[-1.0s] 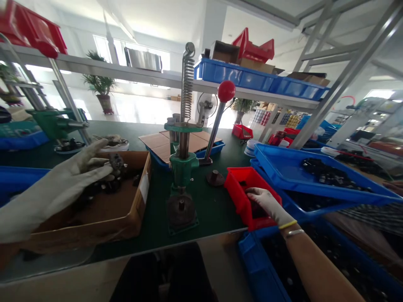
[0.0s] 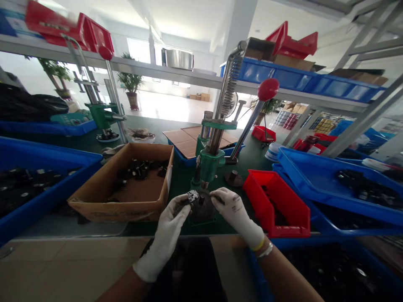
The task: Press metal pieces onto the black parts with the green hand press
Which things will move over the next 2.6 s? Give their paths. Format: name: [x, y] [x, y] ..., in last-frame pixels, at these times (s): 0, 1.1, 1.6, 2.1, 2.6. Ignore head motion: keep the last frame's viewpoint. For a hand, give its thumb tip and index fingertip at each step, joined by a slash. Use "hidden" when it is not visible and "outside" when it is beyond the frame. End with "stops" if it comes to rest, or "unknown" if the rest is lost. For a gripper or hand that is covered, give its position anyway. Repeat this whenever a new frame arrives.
press lever with red ball knob: [253, 119] [253, 119] [252, 121] [261, 179] [241, 198]
black part with metal fittings: [189, 200] [196, 192] stops
left hand: [192, 204]/[189, 197] [197, 195]/[198, 188] [196, 195]/[199, 189] [195, 196]/[198, 190] [195, 198]/[196, 192]
right hand: [214, 197]/[210, 196] [225, 197]/[219, 193] [255, 66]/[251, 95] [295, 196]/[286, 218] [249, 234]/[247, 248]

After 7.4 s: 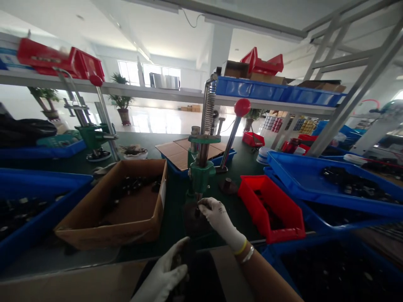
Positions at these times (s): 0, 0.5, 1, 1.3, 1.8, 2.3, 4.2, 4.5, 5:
press lever with red ball knob: [234, 133] [234, 133] [234, 133] [234, 133] [234, 133] [234, 133] hidden [236, 207] [237, 206]
black part with metal fittings: hidden [176, 239] [177, 232] [183, 240] [191, 237] [185, 203] [191, 204] stops
right hand: [199, 206]/[196, 206] [204, 210]/[196, 205] [205, 214]/[198, 205] [198, 248]/[190, 223] [194, 227]/[191, 228] [214, 216]/[211, 214] unknown

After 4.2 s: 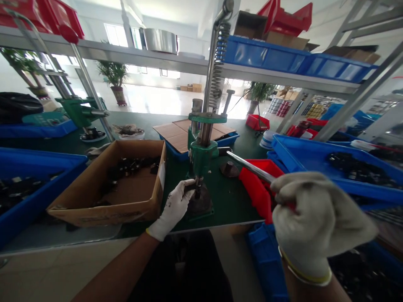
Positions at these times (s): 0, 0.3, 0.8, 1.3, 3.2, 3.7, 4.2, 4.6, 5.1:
press lever with red ball knob: hidden [239, 192] [240, 191] [260, 126] [245, 106] stops
black part with metal fittings: hidden hidden hidden hidden hidden [114, 168] [133, 206] [181, 232] [186, 203]
small metal piece: hidden hidden hidden hidden hidden hidden [276, 174] [201, 187] [204, 183]
left hand: [192, 191]/[195, 183] [192, 193]/[194, 184] [192, 193]/[194, 185] [195, 191]/[192, 183] [112, 184]/[106, 178] [114, 167]/[117, 167] [130, 213]/[127, 188] [184, 241]/[181, 215] [187, 211]/[181, 193]

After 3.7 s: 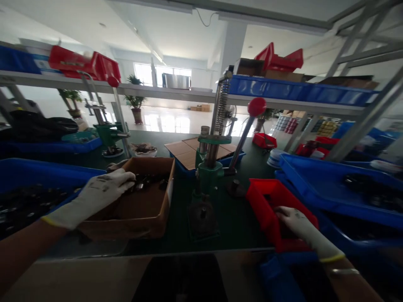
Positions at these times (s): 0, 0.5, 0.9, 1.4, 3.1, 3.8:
press lever with red ball knob: [246, 133] [246, 133] [246, 133] [246, 133] [262, 184] [245, 210]
black part with metal fittings: [131, 182] [144, 220] [186, 251] [192, 221] [200, 203] [199, 207]
small metal piece: hidden [284, 196] [208, 205] [210, 201] hidden hidden
left hand: [131, 181]/[133, 181] [142, 226]/[140, 202] [188, 261]/[187, 234] [193, 230]/[188, 210] [198, 208]/[201, 196] [198, 211]/[199, 198]
right hand: [277, 213]/[273, 212] [279, 195]/[278, 196] [207, 206]/[207, 206] [211, 202]/[206, 202] [294, 188]/[283, 208] [250, 246]/[248, 263]

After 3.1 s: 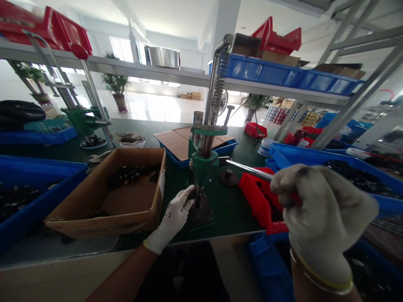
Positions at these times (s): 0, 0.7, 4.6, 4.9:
press lever with red ball knob: [257, 173] [240, 199] [243, 118] [243, 118]
small metal piece: hidden hidden [277, 189] [222, 198]
right hand: [297, 176]/[285, 197] [245, 233]/[244, 250] [277, 191]/[276, 190] [225, 199]/[222, 195]

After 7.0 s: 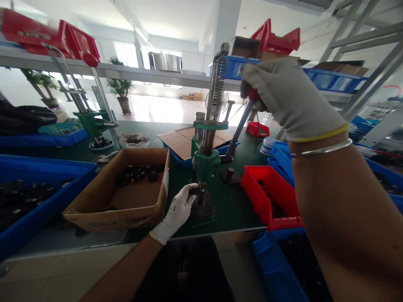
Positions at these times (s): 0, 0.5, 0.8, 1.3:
press lever with red ball knob: [243, 120] [240, 171] [239, 196] [240, 196]

